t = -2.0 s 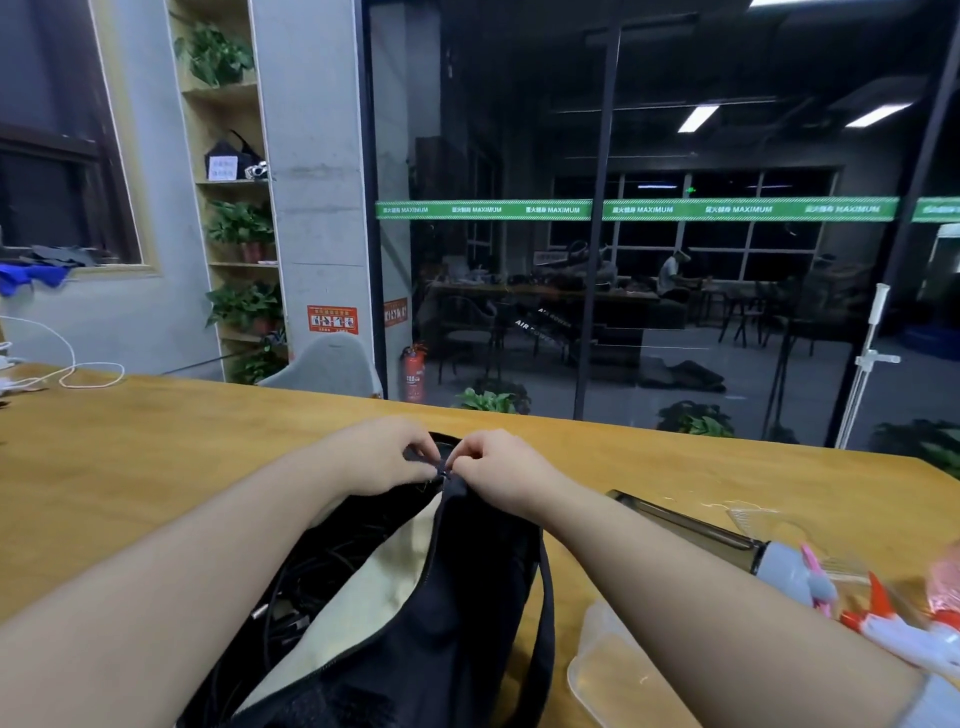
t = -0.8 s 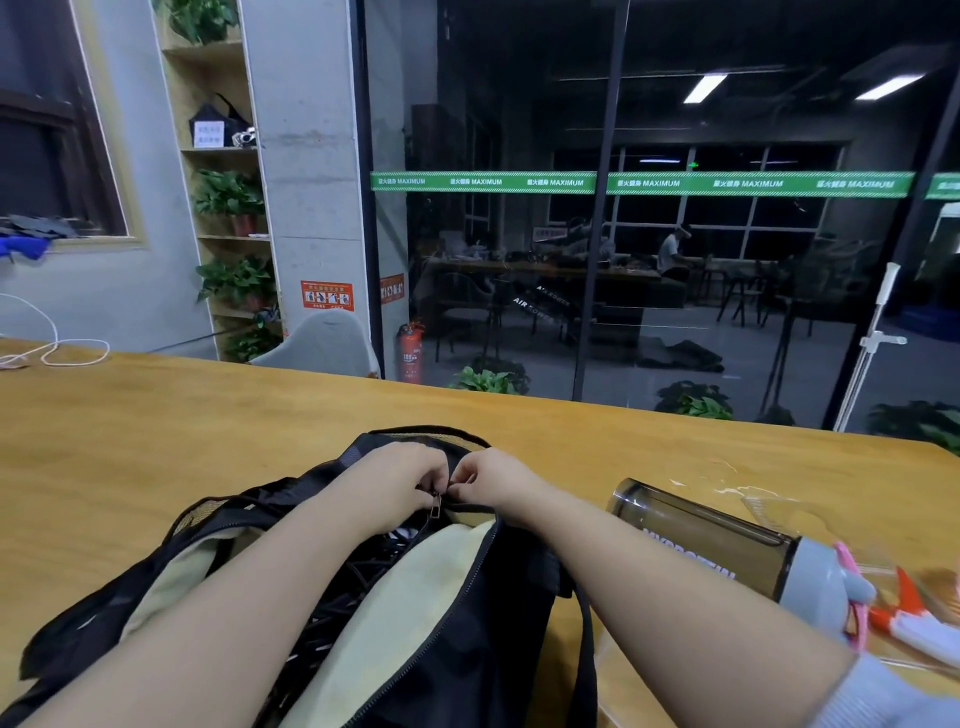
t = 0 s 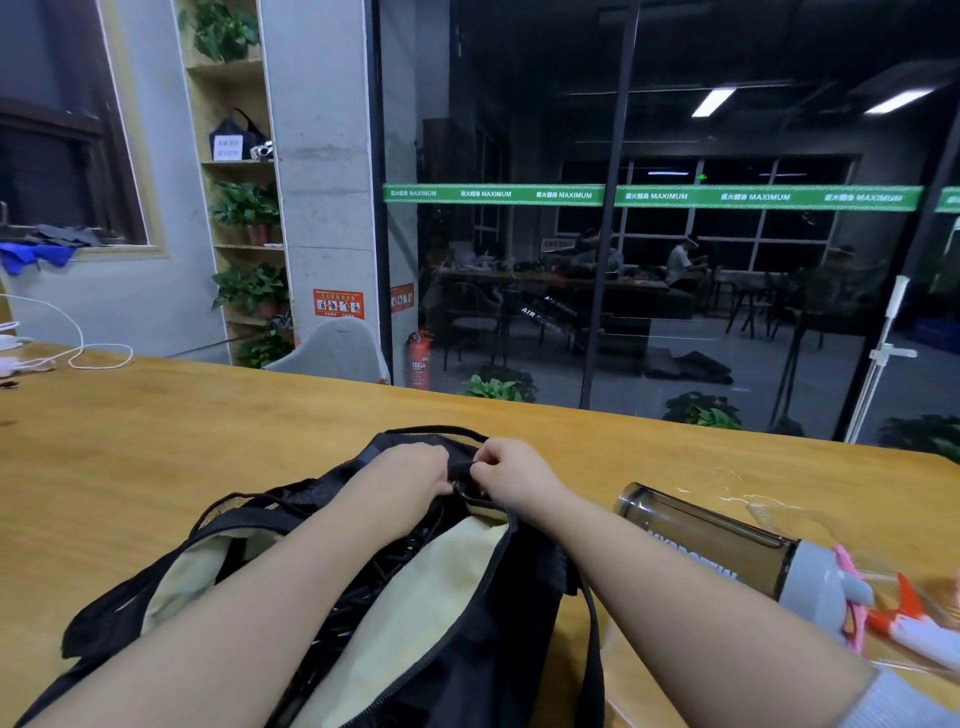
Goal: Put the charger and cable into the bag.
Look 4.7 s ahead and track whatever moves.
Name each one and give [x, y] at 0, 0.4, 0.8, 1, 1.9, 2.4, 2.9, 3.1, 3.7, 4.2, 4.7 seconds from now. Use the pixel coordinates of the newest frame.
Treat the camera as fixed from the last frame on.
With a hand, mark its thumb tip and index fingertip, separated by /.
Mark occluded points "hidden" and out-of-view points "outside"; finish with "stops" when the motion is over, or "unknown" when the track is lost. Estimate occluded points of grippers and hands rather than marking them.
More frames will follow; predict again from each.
black duffel bag: [390, 600] [403, 595] [367, 618] [362, 635] outside outside outside outside outside [242, 703] [155, 646]
left hand: [447, 479]/[437, 480] [406, 435]/[380, 448] [376, 471]/[345, 484] [376, 462]/[338, 479] [286, 550]/[297, 592] [91, 638]/[191, 637] [163, 715]/outside [260, 656]/[207, 726] [523, 718]/[543, 639] [425, 660]/[480, 574] [321, 602]/[376, 529]
right hand: [477, 465]/[471, 472] [509, 417]/[513, 428] [513, 435]/[515, 446] [492, 436]/[493, 414] [438, 466]/[436, 468] [458, 466]/[455, 469] [469, 499]/[465, 497] [472, 541]/[468, 511] [584, 582]/[558, 554] [579, 599]/[548, 561] [561, 637]/[532, 595]

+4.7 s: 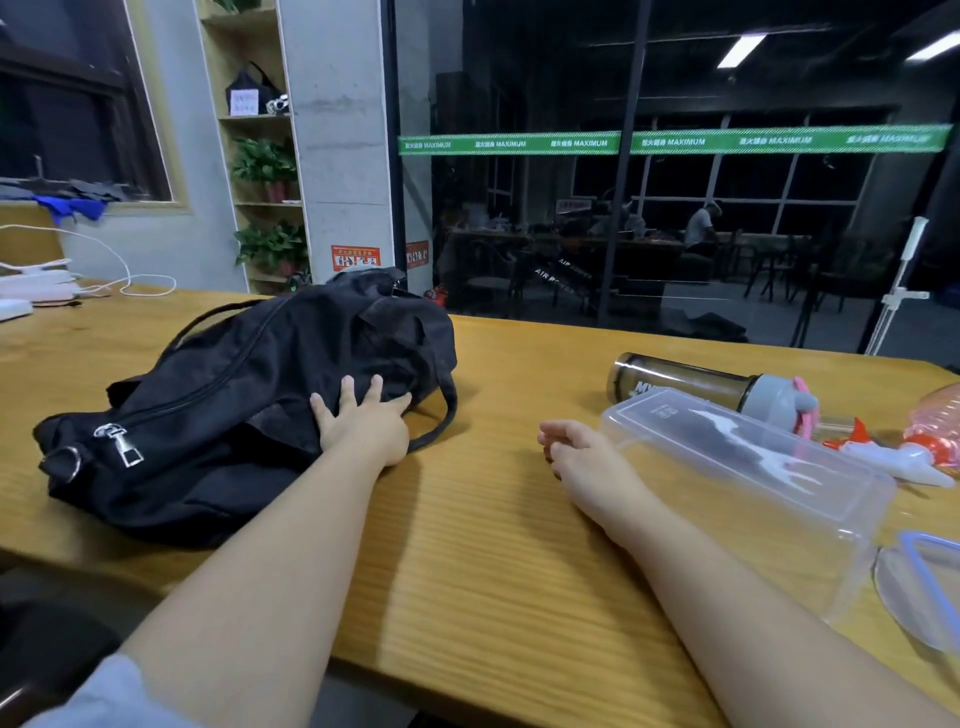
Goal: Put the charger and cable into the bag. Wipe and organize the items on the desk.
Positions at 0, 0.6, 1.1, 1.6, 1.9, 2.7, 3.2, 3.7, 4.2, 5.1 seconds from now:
black duffel bag: [255, 408] [182, 392] [384, 340] stops
clear plastic food container: [742, 492] [742, 492] [742, 492] [742, 492] [742, 492] [731, 491] [730, 488] [769, 416] [787, 386] [842, 441]
left hand: [367, 427]/[408, 384] [285, 409]/[315, 371] [384, 364]/[395, 341] [577, 385]/[558, 362] [593, 382]/[569, 373] [609, 390]/[614, 420] [616, 378]/[621, 413] [638, 360]/[629, 330] [652, 369]/[622, 341] [757, 500]/[696, 378]
right hand: [561, 443]/[538, 421] [564, 448]/[538, 427] [553, 409]/[536, 391] [786, 364]/[754, 353] [877, 454]/[888, 420] [776, 572]/[836, 421] [783, 558]/[844, 420] [895, 461]/[925, 354] [939, 387]/[895, 316] outside

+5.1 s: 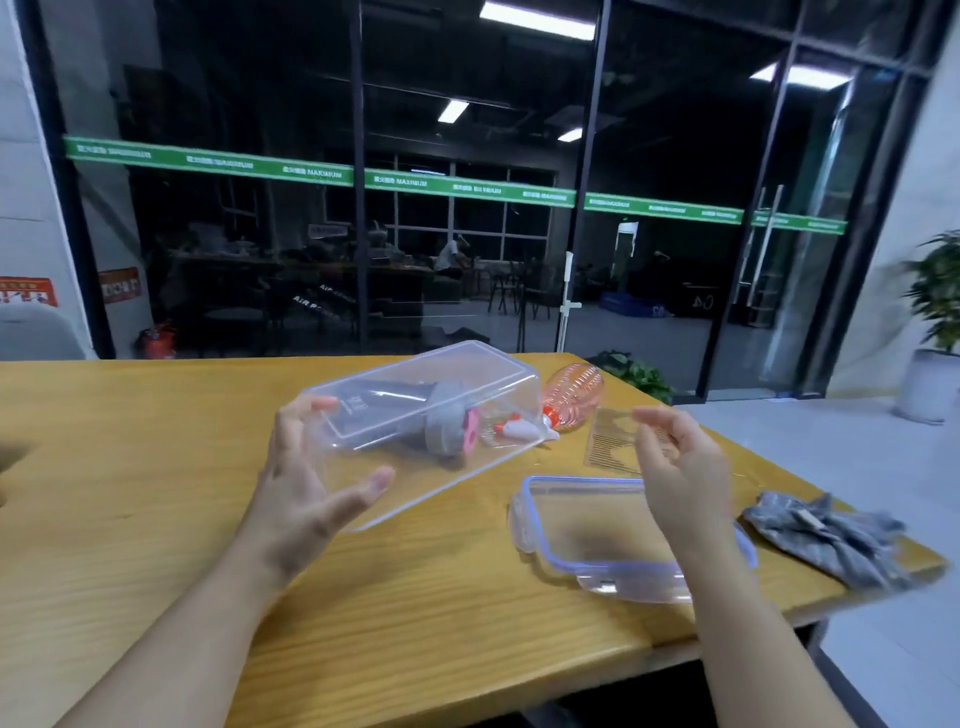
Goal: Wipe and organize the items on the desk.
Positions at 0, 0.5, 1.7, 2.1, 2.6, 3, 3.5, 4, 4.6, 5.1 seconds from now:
clear plastic food container: [425, 431] [451, 449] [417, 360] [427, 390] [448, 376] [461, 383] [466, 401] [445, 353] [464, 401] [490, 450]
gray cleaning cloth: [825, 536] [844, 538] [599, 384] [502, 397] [542, 423] [572, 399] [545, 402] [427, 456] [581, 411] [578, 459]
left hand: [385, 489]/[345, 399] [424, 492]/[374, 419] [375, 423]/[315, 355] [392, 405]/[342, 357] [392, 408]/[353, 353] [413, 419]/[366, 359] [409, 440]/[369, 376] [413, 404]/[339, 352] [390, 464]/[361, 372] [378, 499]/[385, 397]
right hand: [641, 424]/[627, 411] [758, 518]/[790, 502] [644, 350]/[622, 356] [543, 388]/[513, 361] [558, 415]/[565, 412] [609, 388]/[574, 375] [540, 390]/[509, 365] [387, 470]/[359, 427] [591, 391]/[554, 387] [557, 429]/[560, 436]

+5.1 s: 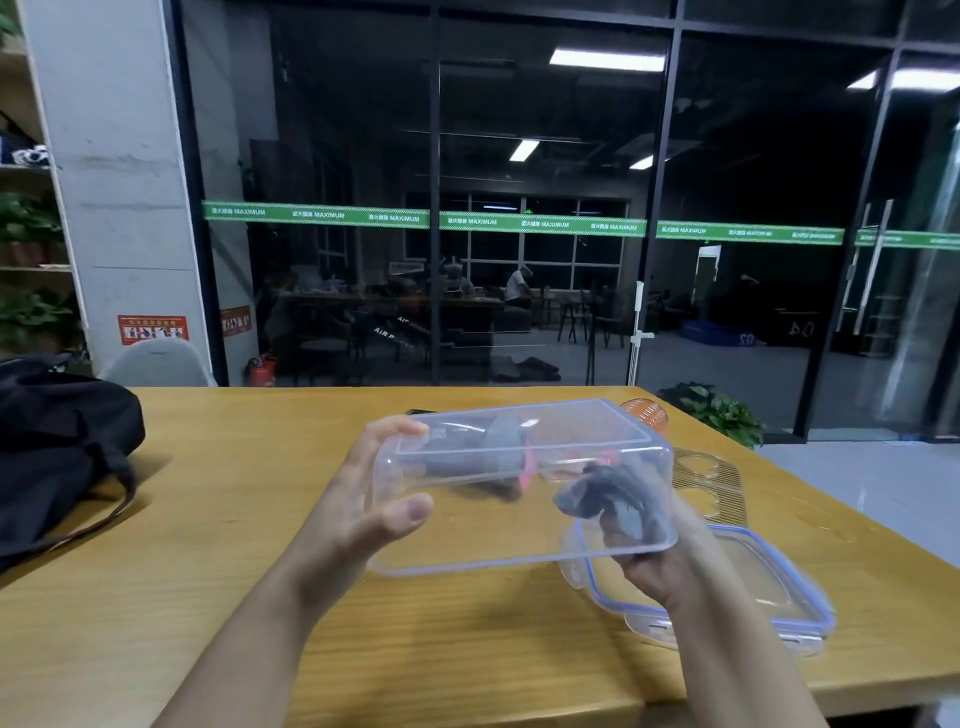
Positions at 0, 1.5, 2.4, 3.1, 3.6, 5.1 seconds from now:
clear plastic food container: [519, 485] [574, 458] [489, 407] [509, 415] [500, 415] [534, 433]
gray cleaning cloth: [615, 498] [515, 478] [427, 551] [462, 513] [556, 477] [738, 480]
left hand: [426, 521]/[439, 433] [472, 485]/[461, 425] [434, 491]/[387, 421] [438, 489]/[406, 435] [433, 486]/[403, 426] [478, 473]/[446, 436]
right hand: [604, 467]/[605, 475] [505, 470]/[491, 456] [404, 532]/[389, 552] [444, 512]/[412, 496] [535, 470]/[533, 461] [749, 485]/[770, 463]

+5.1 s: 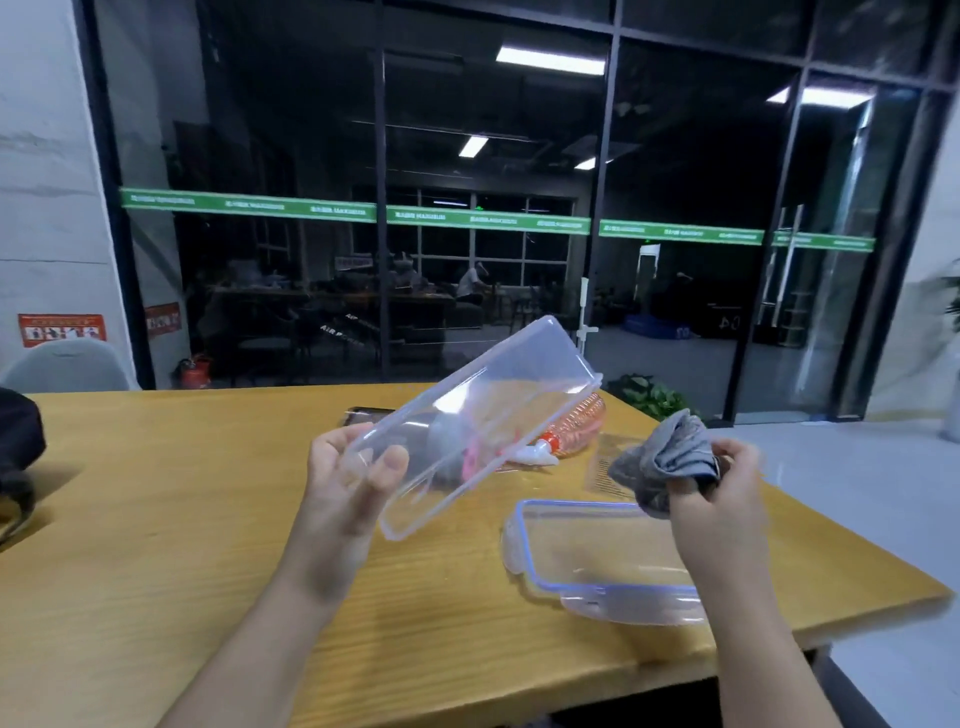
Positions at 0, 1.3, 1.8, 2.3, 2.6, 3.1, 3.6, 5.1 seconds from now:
clear plastic food container: [473, 423] [551, 475] [506, 454] [507, 470] [485, 461] [478, 460] [457, 447] hidden
gray cleaning cloth: [666, 461] [802, 550] stops
clear lid with blue rim: [622, 555] [622, 555] [622, 555] [622, 555] [627, 555] [626, 550] [622, 515] [352, 373]
left hand: [414, 465]/[385, 431] [507, 507]/[463, 452] [483, 496]/[422, 446] [485, 509]/[433, 456] [473, 499]/[409, 451] [469, 499]/[403, 451] [447, 491]/[386, 452] unknown
right hand: [675, 465]/[693, 444] [683, 540]/[684, 499] [589, 479]/[592, 492] [611, 569]/[613, 517] [531, 610]/[557, 513] [582, 646]/[582, 615] [629, 529]/[599, 504] [402, 421]/[388, 402]

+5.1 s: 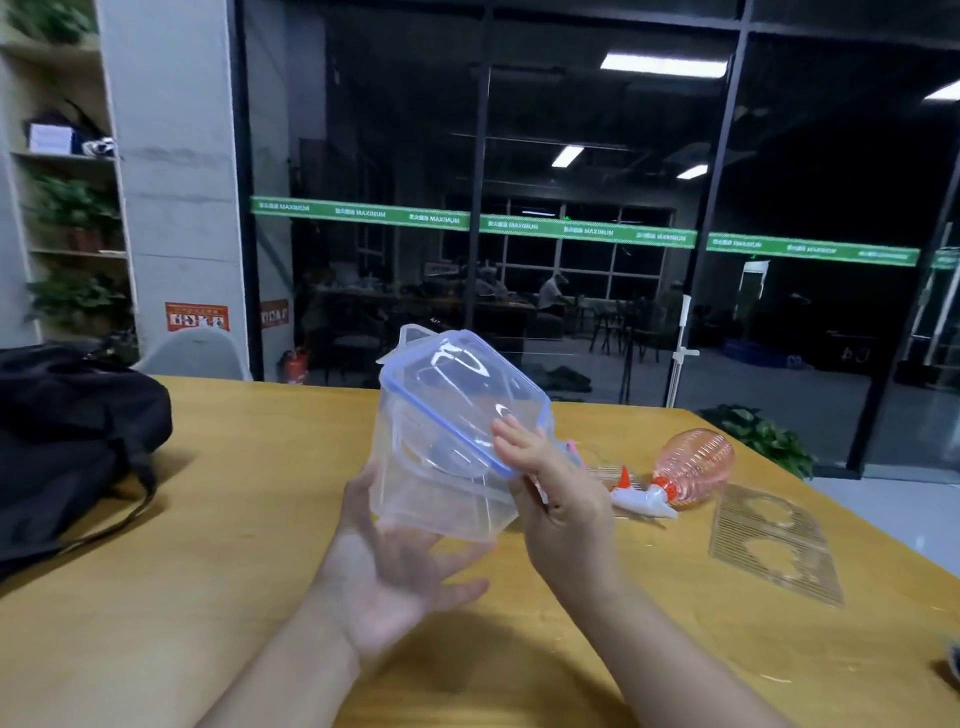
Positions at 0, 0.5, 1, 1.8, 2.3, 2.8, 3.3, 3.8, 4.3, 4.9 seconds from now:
clear plastic food container: hidden [414, 497] [384, 515] [308, 545] [295, 555] [293, 553] [287, 555] [275, 561] stops
clear lid with blue rim: [465, 402] [407, 449] [383, 448] [351, 464] [324, 486] [315, 472] [295, 498] stops
right hand: [511, 460]/[497, 436] [478, 505]/[462, 507] [468, 473]/[458, 468] [411, 489]/[391, 477] [383, 530]/[361, 519] [378, 518]/[346, 470] [340, 566]/[318, 499] [310, 589]/[349, 479] [299, 616]/[328, 514] [295, 598]/[309, 505]

